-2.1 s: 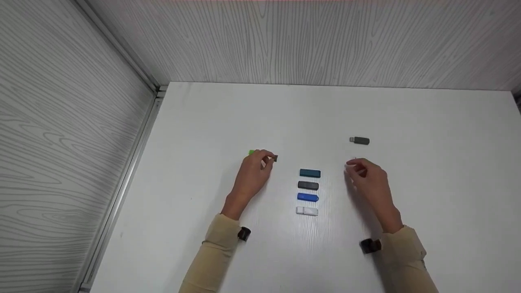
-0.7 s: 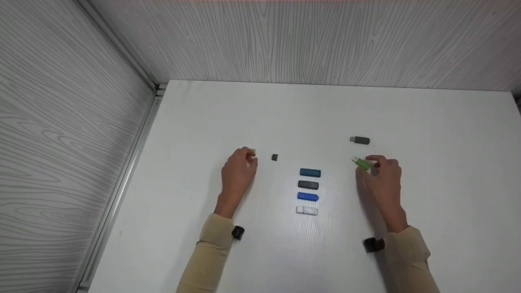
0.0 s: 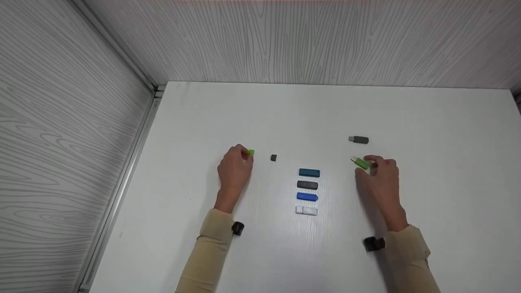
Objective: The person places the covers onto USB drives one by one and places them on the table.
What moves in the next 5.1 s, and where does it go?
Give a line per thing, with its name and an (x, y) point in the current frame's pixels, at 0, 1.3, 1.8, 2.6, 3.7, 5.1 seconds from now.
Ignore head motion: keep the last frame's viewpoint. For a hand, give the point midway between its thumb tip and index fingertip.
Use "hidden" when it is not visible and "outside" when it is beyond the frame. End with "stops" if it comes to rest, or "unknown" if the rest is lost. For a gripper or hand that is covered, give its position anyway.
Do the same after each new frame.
green USB cap: (251, 152) (251, 152) (251, 152) (256, 156) (273, 157) (282, 164)
left hand: (246, 152) (249, 148) (247, 147) (253, 151) (271, 153) (277, 163)

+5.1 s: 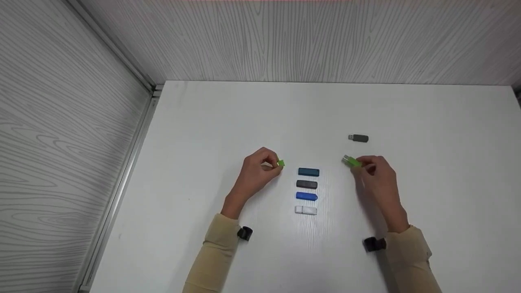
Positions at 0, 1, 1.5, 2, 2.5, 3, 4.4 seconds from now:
green USB drive: (353, 162) (327, 169) (324, 171) (315, 176) (313, 177) stops
green USB cap: (281, 164) (289, 171) (290, 172) (294, 176) (299, 177) stops
left hand: (276, 163) (283, 170) (284, 171) (289, 174) (293, 177) stops
right hand: (355, 160) (328, 166) (325, 169) (317, 174) (314, 175) stops

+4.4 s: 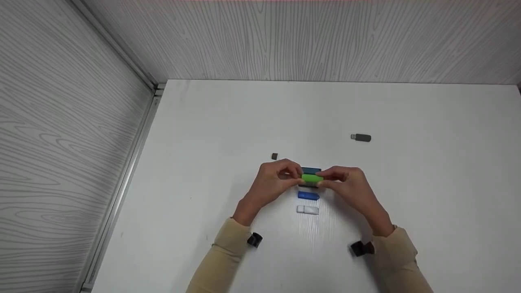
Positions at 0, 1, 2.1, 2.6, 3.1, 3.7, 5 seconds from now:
green USB drive: (313, 178) (316, 159) stops
green USB cap: (304, 177) (308, 159) stops
left hand: (297, 177) (291, 162) (286, 160) (279, 158) (273, 154) stops
right hand: (313, 175) (317, 156) (313, 156) (313, 157) (313, 157) (321, 150) (364, 134)

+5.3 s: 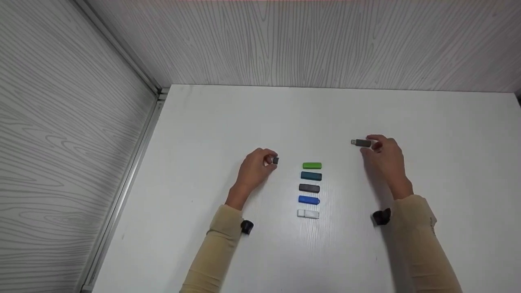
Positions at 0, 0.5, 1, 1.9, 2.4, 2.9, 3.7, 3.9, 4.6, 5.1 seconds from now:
gray USB drive: (361, 143) (362, 143) (356, 145) (332, 152) (319, 158) (310, 161) (310, 165) (310, 164) (312, 157) (313, 153)
gray USB cap: (275, 160) (276, 160) (275, 158) (284, 158) (292, 160) (296, 161) (298, 164) (299, 164) (304, 157) (306, 152)
left hand: (273, 157) (274, 158) (275, 154) (281, 154) (290, 157) (293, 157) (296, 160) (297, 160) (300, 155) (301, 149)
right hand: (363, 139) (361, 141) (356, 143) (332, 150) (319, 155) (311, 159) (309, 162) (309, 162) (311, 153) (314, 149)

